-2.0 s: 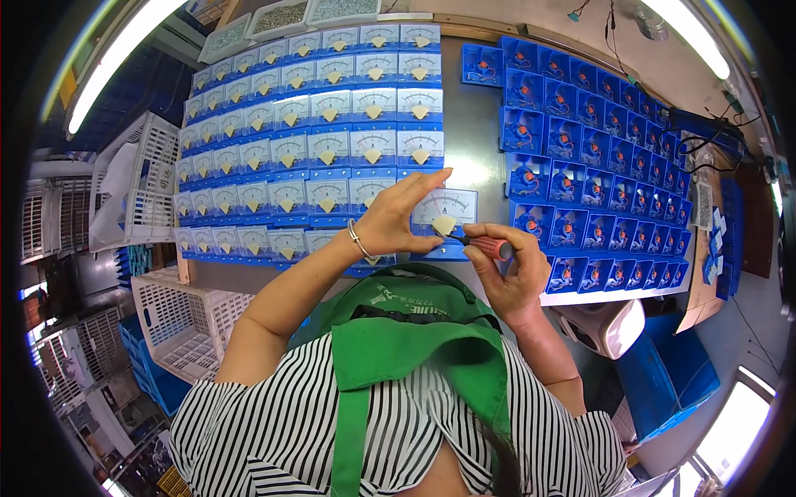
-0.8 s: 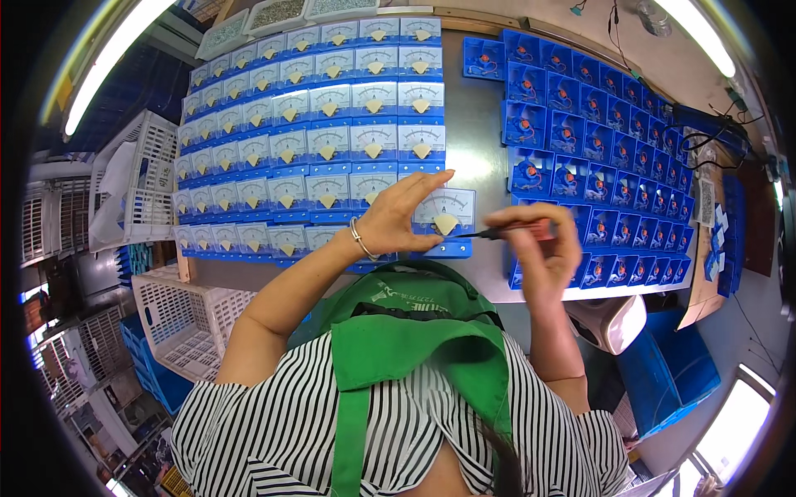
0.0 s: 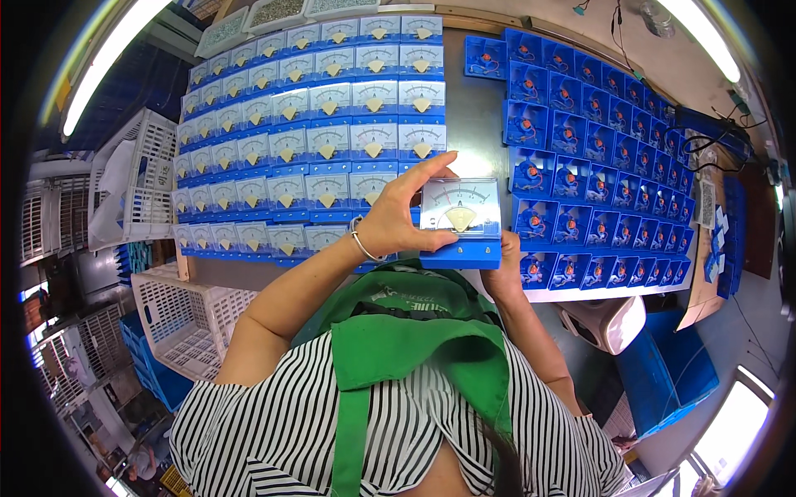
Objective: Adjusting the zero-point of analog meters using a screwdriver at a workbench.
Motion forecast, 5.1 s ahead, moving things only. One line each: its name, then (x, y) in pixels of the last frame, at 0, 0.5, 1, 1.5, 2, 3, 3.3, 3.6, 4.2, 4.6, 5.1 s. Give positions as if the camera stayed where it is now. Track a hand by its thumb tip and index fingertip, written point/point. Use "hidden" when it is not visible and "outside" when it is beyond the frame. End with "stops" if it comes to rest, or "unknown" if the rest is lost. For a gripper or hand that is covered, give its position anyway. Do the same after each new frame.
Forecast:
red-handled screwdriver: hidden hidden hidden hidden (462, 260) (459, 258) (511, 202) (507, 200) (478, 235) (480, 227) (498, 226)
blue analog meter: (460, 222) (460, 220) (486, 114) (487, 91) stops
blue analog meter: hidden hidden (423, 196) (434, 203) (456, 205) (454, 205) (430, 195) (446, 203) (439, 207) stops
left hand: (449, 244)/(451, 156) (450, 241)/(450, 156) (423, 209)/(422, 153) (422, 223)/(430, 174) (441, 223)/(443, 146) (438, 224)/(440, 148) (423, 215)/(425, 145) (432, 224)/(441, 149) (428, 228)/(439, 157) stops
right hand: (465, 241)/(460, 236) (467, 239)/(462, 235) (474, 129)/(478, 137) (484, 133)/(484, 123) (463, 213)/(456, 211) (463, 214)/(456, 208) (498, 200)/(501, 182) (503, 202)/(512, 178) (464, 241)/(469, 211) (449, 232)/(478, 209) (475, 231)/(489, 211)

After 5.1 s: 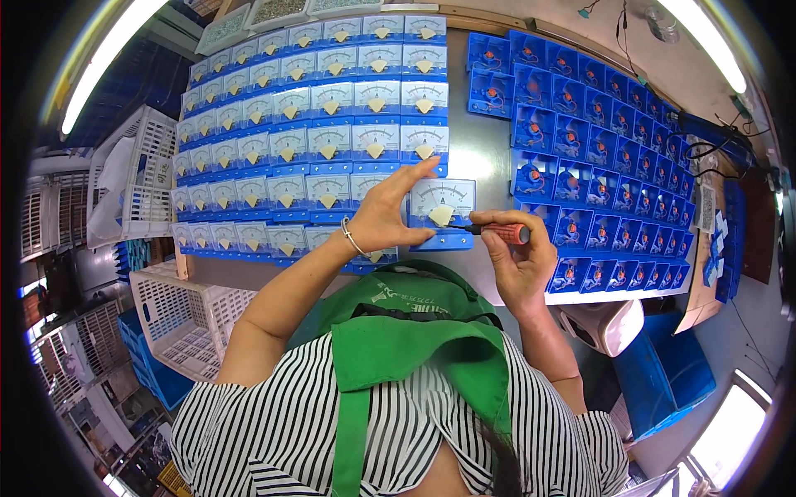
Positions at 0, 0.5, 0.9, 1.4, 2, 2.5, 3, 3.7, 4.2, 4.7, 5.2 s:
red-handled screwdriver: (500, 231) (499, 227) (500, 235) (462, 266) (461, 267) (462, 265) (461, 264) (489, 246) (478, 249) (467, 252) (452, 257)
blue analog meter: (443, 214) (444, 216) (453, 203) (461, 214) (459, 219) (460, 215) (456, 210) (456, 194) (493, 111) (491, 119) (491, 119)
blue analog meter: (424, 144) (424, 144) (424, 144) (424, 144) (424, 144) (424, 144) (424, 144) (424, 144) (428, 153) (459, 194) (460, 207)
left hand: (430, 234)/(438, 160) (431, 235)/(438, 162) (437, 228)/(433, 144) (444, 236)/(441, 152) (444, 240)/(438, 158) (445, 236)/(438, 159) (443, 232)/(437, 159) (441, 220)/(442, 153) (419, 168)/(429, 127) (447, 215)/(453, 142) (449, 228)/(459, 150)
right hand: (477, 236)/(491, 216) (480, 226)/(498, 210) (484, 220)/(481, 219) (466, 228)/(463, 231) (463, 235)/(461, 234) (463, 235)/(462, 237) (462, 234)/(460, 235) (493, 204)/(484, 211) (474, 127)/(479, 125) (465, 212)/(462, 211) (461, 220)/(458, 203)

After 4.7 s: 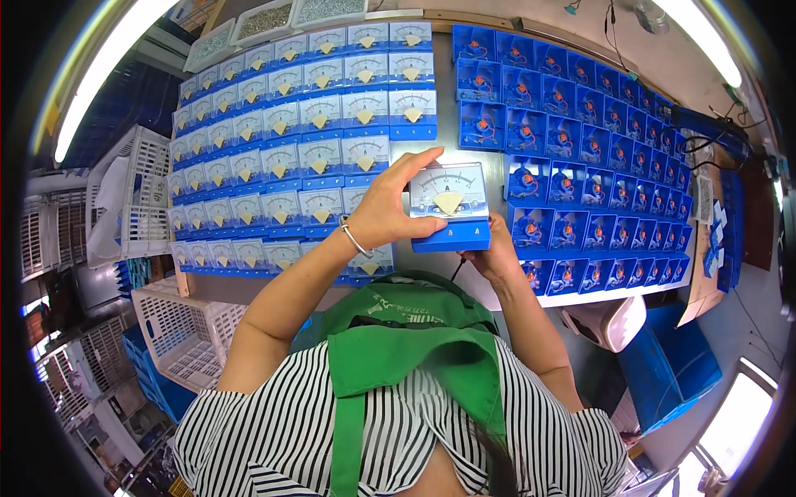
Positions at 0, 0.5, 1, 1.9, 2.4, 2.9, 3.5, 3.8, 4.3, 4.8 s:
red-handled screwdriver: (461, 262) (446, 269) (449, 267) (505, 226) (469, 257) (485, 232) (493, 241) (489, 234) (494, 242) (457, 279)
blue analog meter: (449, 207) (451, 221) (449, 216) (443, 221) (436, 222) (438, 219) (435, 226) (436, 227) (448, 223) (453, 235)
left hand: (439, 229)/(442, 154) (441, 241)/(448, 162) (440, 236)/(444, 159) (437, 240)/(444, 169) (429, 239)/(442, 173) (433, 240)/(440, 169) (431, 244)/(436, 173) (431, 245)/(438, 176) (440, 246)/(437, 159) (444, 254)/(445, 170)
right hand: (458, 222)/(455, 222) (454, 231)/(450, 214) (454, 232)/(451, 220) (496, 223)/(506, 206) (458, 264)/(452, 235) (455, 236)/(484, 214) (474, 241)/(483, 227) (471, 236)/(480, 220) (476, 235)/(473, 233) (455, 250)/(452, 239)

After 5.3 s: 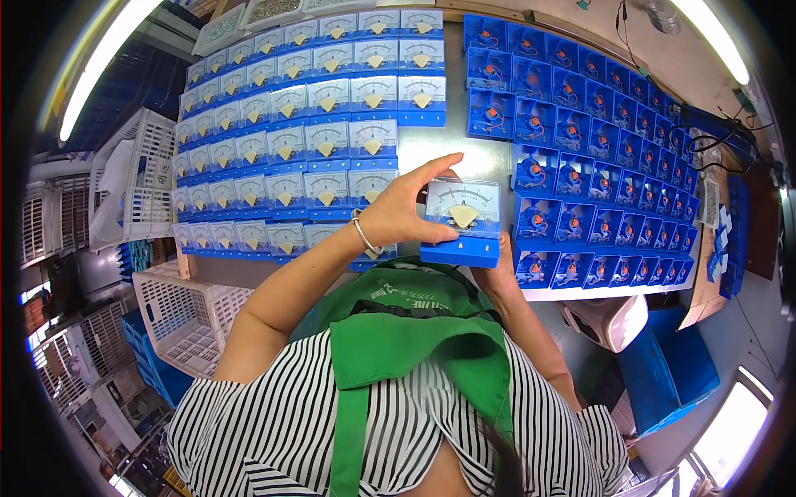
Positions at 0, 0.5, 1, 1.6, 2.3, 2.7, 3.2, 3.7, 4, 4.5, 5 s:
red-handled screwdriver: hidden hidden hidden (488, 246) (519, 203) (507, 207) (478, 242) (489, 214) (480, 214) (558, 207) (467, 259)
blue analog meter: (461, 222) (460, 221) (459, 221) (452, 198) (449, 195) (451, 200) (443, 200) (443, 201) (442, 201) (444, 200) (461, 206)
right hand: (465, 236)/(462, 225) (463, 236)/(460, 225) (462, 237)/(458, 226) (493, 203)/(477, 211) (512, 203)/(533, 178) (493, 211)/(512, 186) (478, 253)/(462, 227) (462, 220)/(496, 203) (463, 223)/(484, 199) (550, 200)/(556, 192) (467, 219)/(463, 216)

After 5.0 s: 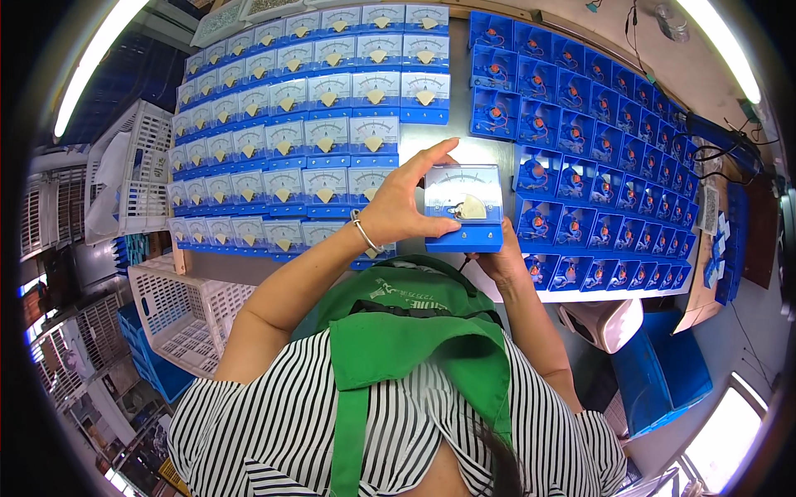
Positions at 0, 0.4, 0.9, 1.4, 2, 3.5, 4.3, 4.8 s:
red-handled screwdriver: (466, 261) (460, 260) (456, 260) (456, 262) (494, 260) (485, 260) (479, 263) (496, 184)
blue analog meter: (463, 207) (463, 210) (462, 213) (460, 213) (454, 201) (448, 208) (447, 208) (476, 172)
left hand: (454, 230)/(453, 144) (452, 232)/(456, 147) (451, 233)/(458, 149) (450, 235)/(457, 150) (446, 224)/(449, 146) (435, 217)/(443, 167) (432, 209)/(449, 171) (433, 181)/(445, 130)
right hand: (468, 221)/(464, 217) (467, 219)/(463, 214) (466, 221)/(463, 207) (466, 223)/(463, 209) (506, 214)/(489, 208) (465, 206)/(475, 184) (463, 209)/(475, 190) (476, 182)/(486, 177)

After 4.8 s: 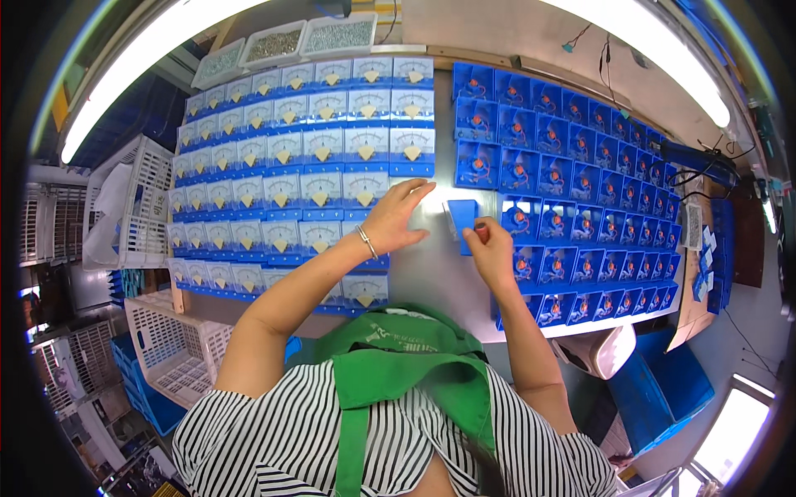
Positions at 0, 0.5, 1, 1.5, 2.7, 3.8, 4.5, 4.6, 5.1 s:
red-handled screwdriver: (481, 232) (479, 243) (449, 304) (440, 303) (485, 260) (465, 281) (472, 282) (473, 280) (482, 274)
blue analog meter: (463, 224) (482, 213) stops
blue analog meter: (412, 152) (420, 158) (448, 254) (449, 260) (428, 246) (433, 259) stops
left hand: (423, 233)/(433, 185) (416, 173)/(422, 134) (440, 269)/(450, 198) (443, 276)/(451, 201) (424, 258)/(432, 200) (431, 275)/(442, 214) stops
right hand: (463, 232)/(472, 226) (463, 238)/(466, 227) (450, 262)/(448, 263) (456, 267)/(453, 259) (476, 261)/(474, 250) (449, 291)/(459, 263) (454, 288)/(474, 271) (458, 287)/(472, 268) (463, 275)/(480, 259)

